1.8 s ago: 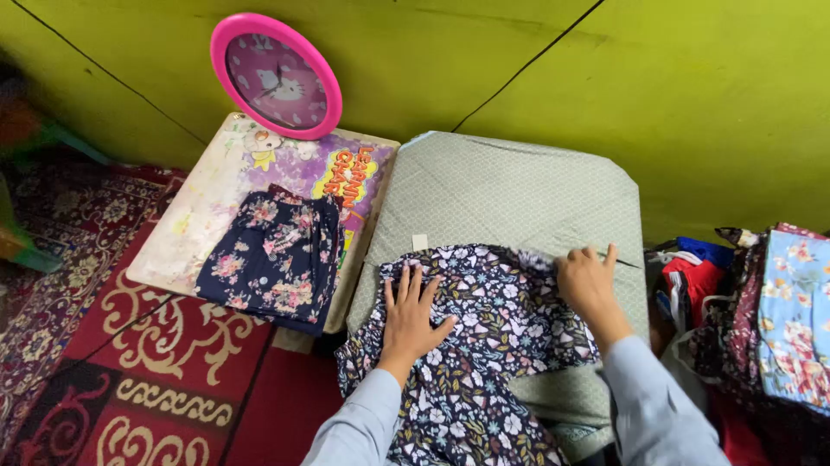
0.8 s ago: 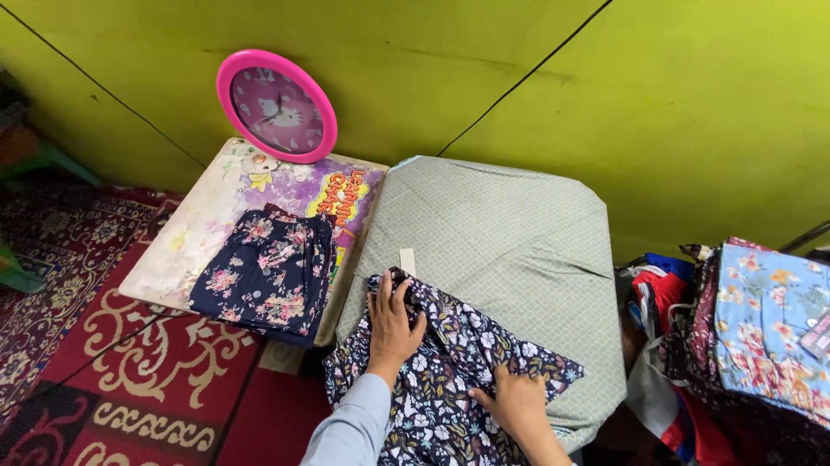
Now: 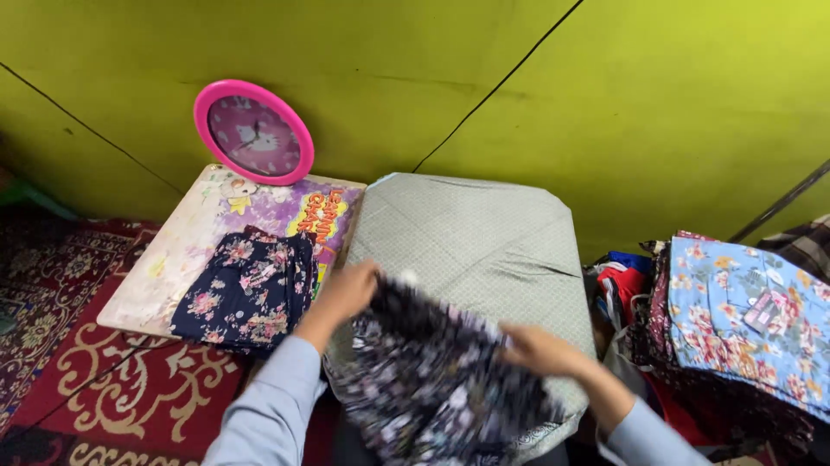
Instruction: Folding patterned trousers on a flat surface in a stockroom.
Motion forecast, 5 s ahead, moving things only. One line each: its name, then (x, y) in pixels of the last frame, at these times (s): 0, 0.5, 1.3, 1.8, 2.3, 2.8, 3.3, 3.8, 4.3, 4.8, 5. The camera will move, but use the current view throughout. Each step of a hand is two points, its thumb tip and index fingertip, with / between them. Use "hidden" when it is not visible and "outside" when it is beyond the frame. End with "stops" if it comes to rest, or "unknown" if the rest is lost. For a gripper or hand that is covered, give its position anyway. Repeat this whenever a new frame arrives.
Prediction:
dark floral short trousers with small white flowers: (434, 375) (494, 220) (459, 280) (457, 299) (457, 297) (459, 294) (452, 302) stops
left hand: (371, 281)/(375, 277) (397, 256)/(405, 246) (409, 356)/(414, 352) (413, 353)/(415, 343) (390, 346)/(376, 342) (377, 340)/(372, 337) (433, 349)/(438, 330) (443, 353)/(434, 321) (438, 353)/(432, 320) (416, 351)/(416, 333) (413, 344)/(412, 341)
right hand: (506, 356)/(503, 333) (581, 270)/(586, 267) (505, 359)/(519, 340) (534, 408)/(537, 380) (561, 395)/(555, 388) (581, 404)/(577, 394) (490, 369)/(496, 336) (524, 352)/(549, 324) (486, 335)/(507, 302) (509, 361)/(513, 336) (503, 373)/(503, 354)

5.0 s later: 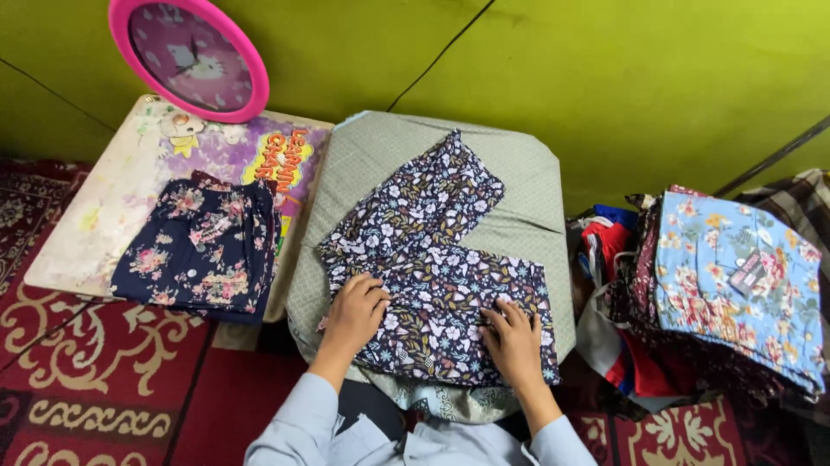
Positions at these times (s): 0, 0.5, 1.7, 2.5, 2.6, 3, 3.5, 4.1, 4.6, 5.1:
dark floral short trousers with small white flowers: (432, 263) (431, 262) (434, 273) (433, 271) (434, 271) (432, 277) (415, 303) (400, 295) (421, 306) (473, 261)
left hand: (387, 302)/(386, 299) (389, 292)/(386, 288) (366, 306)/(375, 299) (358, 293)/(365, 284) (357, 292)/(364, 284) (347, 315)/(354, 303) (327, 392)/(329, 378) (330, 388)/(328, 377) (302, 369)/(305, 356) (336, 229)/(347, 208)
right hand: (479, 331)/(481, 311) (497, 322)/(504, 312) (572, 349)/(566, 328) (577, 340)/(575, 327) (579, 339)/(577, 327) (573, 365)/(570, 356) (554, 280)/(548, 271) (461, 231)/(457, 228) (576, 285)/(563, 271) (641, 244)/(638, 224)

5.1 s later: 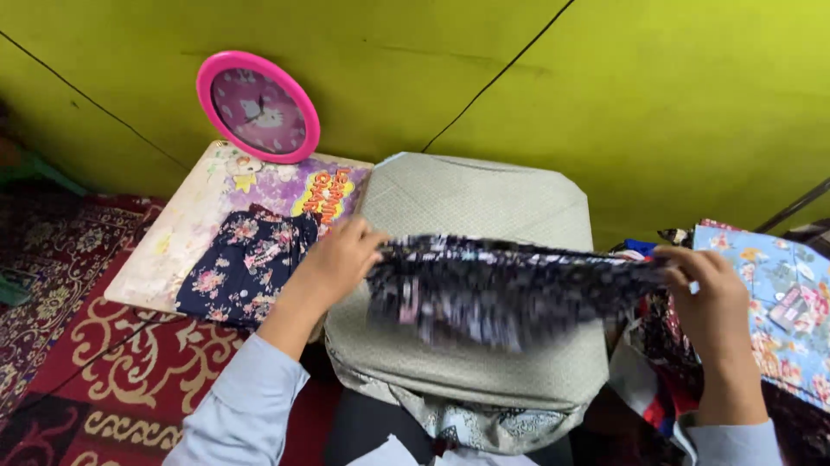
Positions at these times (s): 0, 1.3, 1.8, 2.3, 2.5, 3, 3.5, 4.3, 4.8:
dark floral short trousers with small white flowers: (499, 285) (477, 327) stops
left hand: (375, 253)/(384, 234) (442, 332)/(429, 293) (438, 334)/(427, 292) (439, 331)/(427, 292) (438, 332)/(426, 291) (405, 302)/(386, 274) (365, 296)/(357, 266) (418, 329)/(400, 290) (419, 330)/(399, 291)
right hand: (666, 272)/(661, 252) (428, 336)/(440, 301) (445, 340)/(461, 295) (529, 295)/(552, 266) (524, 342)/(545, 307) (577, 392)/(566, 380) (426, 379)/(412, 368) (458, 337)/(477, 291) (466, 365)/(487, 315)

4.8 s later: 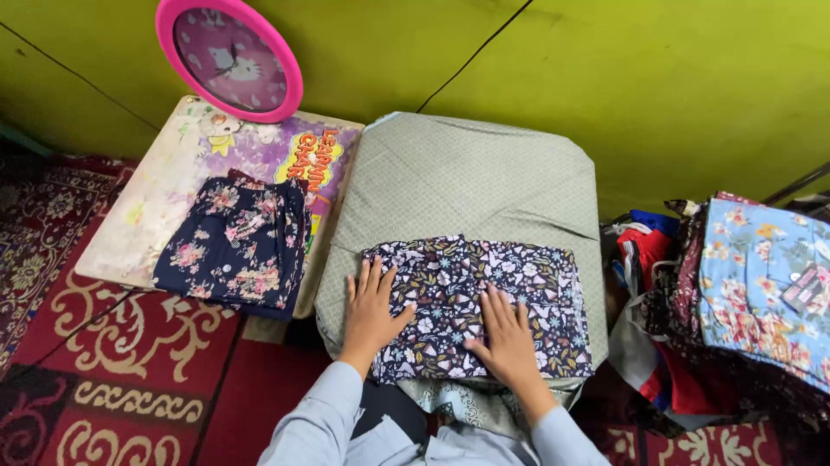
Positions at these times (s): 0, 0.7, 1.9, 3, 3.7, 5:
dark floral short trousers with small white flowers: (472, 309) (472, 309) (472, 309) (472, 309) (465, 282) (476, 307)
left hand: (412, 306)/(391, 266) (376, 299)/(359, 268) (424, 332)/(412, 276) (415, 276)/(404, 255) (382, 242)/(396, 224) (444, 325)/(425, 279)
right hand: (461, 343)/(484, 291) (385, 375)/(383, 328) (438, 349)/(455, 298) (526, 273)/(545, 242) (583, 231)/(567, 228) (430, 335)/(451, 288)

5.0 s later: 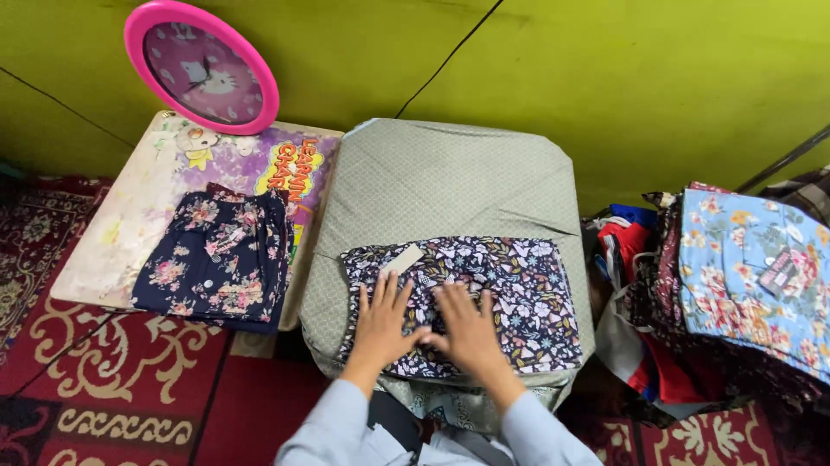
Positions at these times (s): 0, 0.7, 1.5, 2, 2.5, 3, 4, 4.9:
left hand: (432, 327)/(411, 282) (429, 335)/(412, 282) (433, 333)/(411, 283) (430, 331)/(410, 283) (414, 314)/(405, 277) (405, 298)/(381, 256) (412, 318)/(395, 272) (388, 303)/(365, 265)
right hand: (418, 338)/(437, 289) (429, 328)/(445, 271) (530, 370)/(537, 333) (550, 364)/(551, 350) (552, 325)/(553, 323) (452, 319)/(470, 277) (452, 300)/(483, 262) (390, 357)/(386, 317)

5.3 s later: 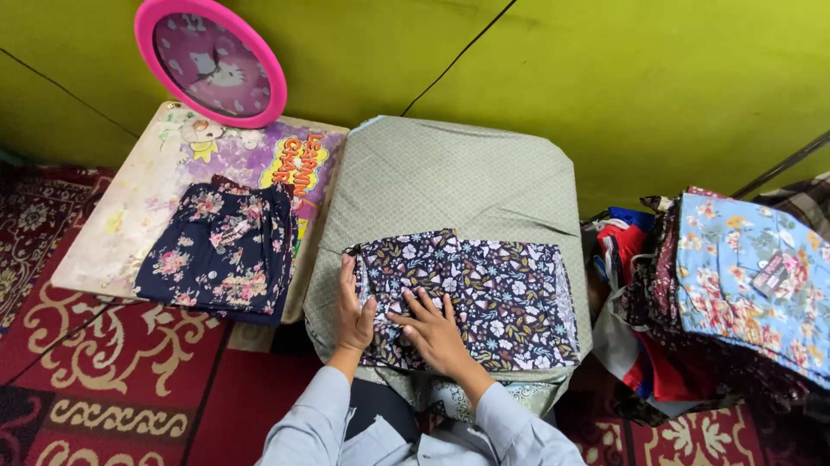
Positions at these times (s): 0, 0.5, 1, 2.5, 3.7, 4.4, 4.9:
dark floral short trousers with small white flowers: (464, 303) (468, 303) (462, 302) (462, 302) (460, 304) (464, 305) (483, 195)
left hand: (375, 298)/(351, 260) (417, 316)/(393, 266) (425, 329)/(406, 271) (440, 306)/(434, 281) (431, 309)/(418, 261) (381, 264)/(386, 241) (352, 219)/(371, 201)
right hand: (405, 327)/(388, 316) (648, 328)/(634, 299) (464, 325)/(483, 283) (486, 310)/(490, 283) (530, 254)/(534, 246) (551, 250)/(542, 241) (621, 223)/(613, 214)

